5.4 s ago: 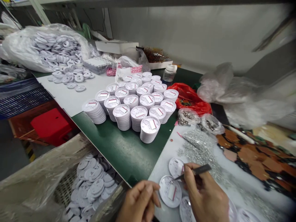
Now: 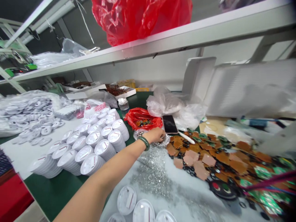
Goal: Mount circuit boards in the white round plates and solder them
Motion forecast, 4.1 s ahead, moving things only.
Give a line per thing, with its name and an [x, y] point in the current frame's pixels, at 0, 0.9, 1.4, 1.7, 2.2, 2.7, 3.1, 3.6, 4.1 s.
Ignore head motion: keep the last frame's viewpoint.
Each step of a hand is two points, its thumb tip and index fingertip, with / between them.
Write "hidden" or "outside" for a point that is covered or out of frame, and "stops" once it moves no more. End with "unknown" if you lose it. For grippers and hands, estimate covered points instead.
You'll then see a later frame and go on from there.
dark metal tweezers: hidden hidden hidden hidden [118, 188] [109, 194] [125, 178] [108, 193] [120, 189]
handful of small metal clips: hidden hidden [140, 165] [122, 191] [111, 202] [108, 208] [99, 218] [108, 217] [105, 216]

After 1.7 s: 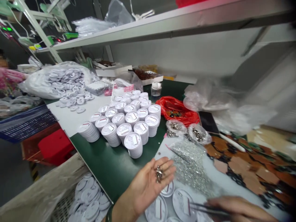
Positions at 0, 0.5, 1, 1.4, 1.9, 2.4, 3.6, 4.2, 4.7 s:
dark metal tweezers: hidden [169, 173] [165, 176] [176, 165] [165, 175] [168, 174] [171, 177] [173, 177] [173, 169]
handful of small metal clips: [159, 174] [149, 179] [149, 184] [143, 191] [148, 192] [148, 190] [145, 196] [144, 198] [139, 192]
left hand: [153, 159]/[166, 159] [146, 163]/[156, 164] [148, 165]/[159, 172] [152, 173]/[159, 174] [151, 174]/[163, 183] [151, 171]/[161, 180] [157, 174]/[156, 180] [151, 173]/[156, 181] [143, 173]/[151, 178]

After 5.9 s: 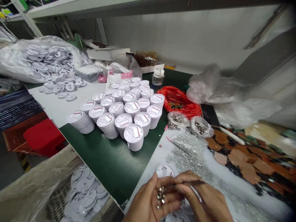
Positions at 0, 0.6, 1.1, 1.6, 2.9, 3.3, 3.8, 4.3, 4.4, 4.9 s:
dark metal tweezers: [186, 183] [195, 189] [204, 192] [222, 198] [201, 182] [208, 186] [213, 206] [240, 210] [245, 211] [241, 208]
handful of small metal clips: [161, 196] [167, 200] [168, 204] [168, 213] [162, 205] [162, 202] [176, 212] [178, 221] outside outside
left hand: [159, 172]/[174, 179] [163, 173]/[181, 186] [171, 180]/[184, 191] [182, 192]/[184, 196] [170, 185]/[173, 188] [166, 182]/[174, 187] [172, 184]/[185, 192] [184, 196]/[189, 200] [185, 199]/[188, 203] [198, 209]/[199, 215]
right hand: [183, 184]/[173, 185] [190, 191]/[182, 193] [198, 192]/[191, 194] [211, 195]/[203, 192] [195, 184]/[190, 184] [203, 187]/[196, 184] [204, 205]/[197, 202] [230, 208]/[220, 208] [237, 208]/[228, 210] [237, 206]/[229, 209]

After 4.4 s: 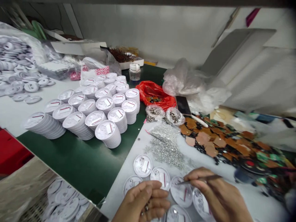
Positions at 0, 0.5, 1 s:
handful of small metal clips: [146, 208] [151, 211] [156, 214]
left hand: [154, 182]/[160, 185] [164, 187]/[168, 192] [167, 188]/[171, 194]

